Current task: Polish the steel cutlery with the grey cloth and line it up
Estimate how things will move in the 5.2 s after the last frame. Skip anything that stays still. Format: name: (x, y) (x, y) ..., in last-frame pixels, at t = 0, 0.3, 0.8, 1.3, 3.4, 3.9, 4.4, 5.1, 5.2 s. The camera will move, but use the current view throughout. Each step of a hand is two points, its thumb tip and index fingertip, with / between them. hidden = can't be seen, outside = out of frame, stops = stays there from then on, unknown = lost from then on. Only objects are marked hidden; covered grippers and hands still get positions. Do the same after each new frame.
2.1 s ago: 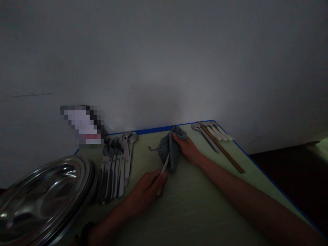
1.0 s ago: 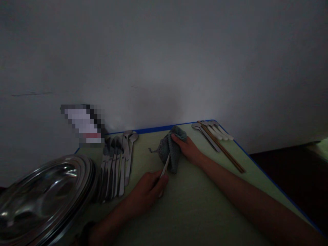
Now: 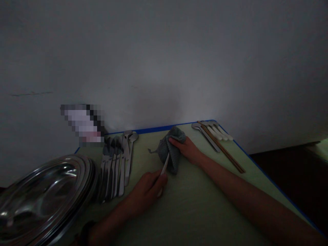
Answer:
grey cloth: (171, 148) (163, 150) (170, 148) (174, 155) (179, 201) stops
steel spoon: (166, 165) (162, 159) (166, 164) (178, 177) (169, 167) (197, 138) (206, 136) stops
left hand: (167, 174)/(163, 190) (164, 169)/(162, 184) (168, 176)/(166, 190) (158, 167)/(158, 183) (141, 155)/(145, 166) (158, 164)/(155, 149) (166, 173)/(169, 161) stops
right hand: (170, 138)/(167, 139) (167, 143)/(164, 139) (178, 134)/(171, 137) (173, 143)/(167, 144) (199, 170)/(185, 150) (207, 146)/(199, 142) (211, 136)/(208, 133) stops

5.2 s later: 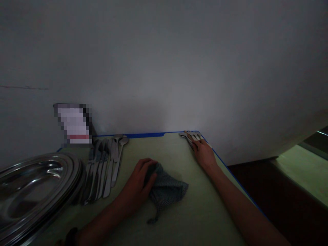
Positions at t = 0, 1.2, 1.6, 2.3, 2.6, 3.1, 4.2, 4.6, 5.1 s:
grey cloth: (166, 188) (166, 188) (154, 179) (154, 176) (154, 176) (159, 166) (165, 147) (162, 150) (170, 151)
steel spoon: (118, 159) (118, 159) (118, 159) (124, 157) (120, 158) (138, 161) (147, 148) (144, 145) (157, 157)
left hand: (155, 173)/(158, 164) (153, 172)/(156, 163) (141, 169)/(135, 155) (142, 171)/(141, 160) (141, 172)/(139, 160) (143, 176)/(151, 165) (142, 162)/(142, 152) (143, 160)/(145, 158) (151, 170)/(153, 172)
right hand: (194, 144)/(192, 142) (177, 156)/(174, 149) (157, 168)/(155, 160) (158, 164)/(156, 157) (158, 164)/(156, 157) (168, 154)/(167, 148) (177, 146)/(177, 142) (174, 148)/(171, 145) (180, 143)/(176, 145)

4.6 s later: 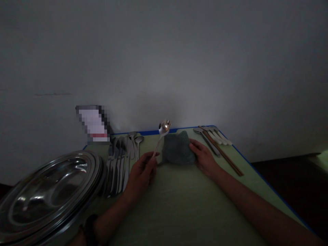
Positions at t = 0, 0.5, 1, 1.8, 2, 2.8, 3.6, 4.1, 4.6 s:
grey cloth: (177, 148) (185, 149) (181, 152) (187, 146) (186, 147) (188, 147) (184, 155) (187, 151) (180, 151)
steel spoon: (158, 144) (172, 157) (175, 161) (176, 165) (176, 164) (180, 168) (180, 167) (185, 167) (186, 152)
left hand: (157, 158)/(159, 155) (166, 167)/(168, 169) (167, 170)/(170, 167) (170, 176)/(168, 188) (170, 175)/(169, 186) (173, 186)/(162, 198) (175, 186)/(167, 196) (174, 192)/(169, 196) (170, 174)/(167, 186)
right hand: (189, 145)/(186, 141) (196, 139)/(191, 142) (183, 153)/(181, 146) (190, 142)/(188, 140) (187, 147)/(187, 142) (191, 142)/(188, 140) (190, 145)/(182, 150) (192, 142)/(184, 147) (177, 154)/(174, 151)

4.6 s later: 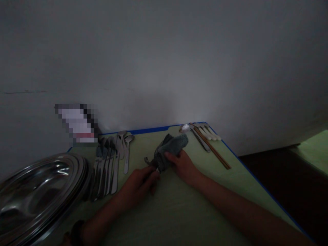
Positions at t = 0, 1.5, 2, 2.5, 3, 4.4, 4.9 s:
grey cloth: (169, 150) (170, 148) (171, 148) (176, 145) (179, 145) (180, 149) (176, 145)
steel spoon: (170, 151) (167, 156) (168, 157) (164, 165) (165, 160) (166, 164) (164, 162)
left hand: (158, 173)/(156, 185) (161, 181)/(155, 194) (162, 182)/(158, 190) (159, 182)/(164, 181) (157, 172)/(162, 169) (157, 177)/(166, 171) (158, 174)/(165, 166)
right hand: (166, 152)/(163, 149) (168, 148)/(165, 146) (170, 146)/(168, 144) (172, 144)/(172, 143) (176, 142)/(173, 143) (177, 144)/(174, 145) (171, 148)/(170, 142)

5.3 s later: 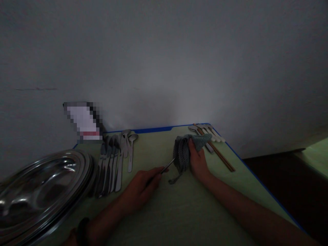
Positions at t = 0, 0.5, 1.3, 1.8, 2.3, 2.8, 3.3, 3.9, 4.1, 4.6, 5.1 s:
grey cloth: (184, 150) (178, 151) (182, 146) (180, 147) (180, 148) (177, 153) stops
steel spoon: (172, 162) (167, 164) (167, 157) (167, 151) (168, 156) (168, 162) stops
left hand: (161, 176)/(169, 171) (160, 174)/(168, 166) (158, 172)/(164, 165) (157, 168)/(163, 164) (159, 170)/(164, 167) (160, 173)/(164, 171) stops
right hand: (189, 141)/(183, 149) (174, 152)/(172, 148) (188, 141)/(184, 141) (183, 151)/(185, 145) (187, 145)/(186, 143) (178, 144)/(177, 145) (177, 146)/(176, 145) (177, 146)/(176, 146) (177, 146)/(176, 146) (177, 147)/(176, 147) (178, 149)/(178, 147)

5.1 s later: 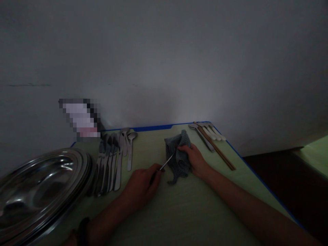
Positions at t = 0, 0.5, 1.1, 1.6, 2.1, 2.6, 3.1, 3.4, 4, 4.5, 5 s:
grey cloth: (177, 154) (177, 154) (176, 153) (176, 152) (176, 153) (177, 152) (176, 152) (181, 152) (176, 175) (209, 166) (198, 179)
steel spoon: (169, 160) (169, 160) (168, 160) (168, 160) (168, 160) (168, 162) (170, 162) (178, 162) (172, 175) (175, 162) (180, 174)
left hand: (161, 172)/(164, 172) (161, 172)/(164, 173) (160, 172)/(164, 173) (160, 172)/(163, 174) (161, 173)/(163, 173) (162, 173)/(165, 175) (165, 177)/(165, 178) (169, 194)/(166, 193) (154, 163)/(151, 147) (161, 169)/(153, 156) (167, 182)/(166, 169)
right hand: (178, 148)/(178, 146) (178, 147)/(178, 146) (176, 146)/(176, 146) (176, 145)/(176, 146) (176, 145)/(175, 145) (184, 139)/(176, 147) (183, 139)/(176, 146) (187, 136)/(179, 144) (163, 171)/(169, 181) (194, 162)/(202, 166) (179, 180)/(193, 186)

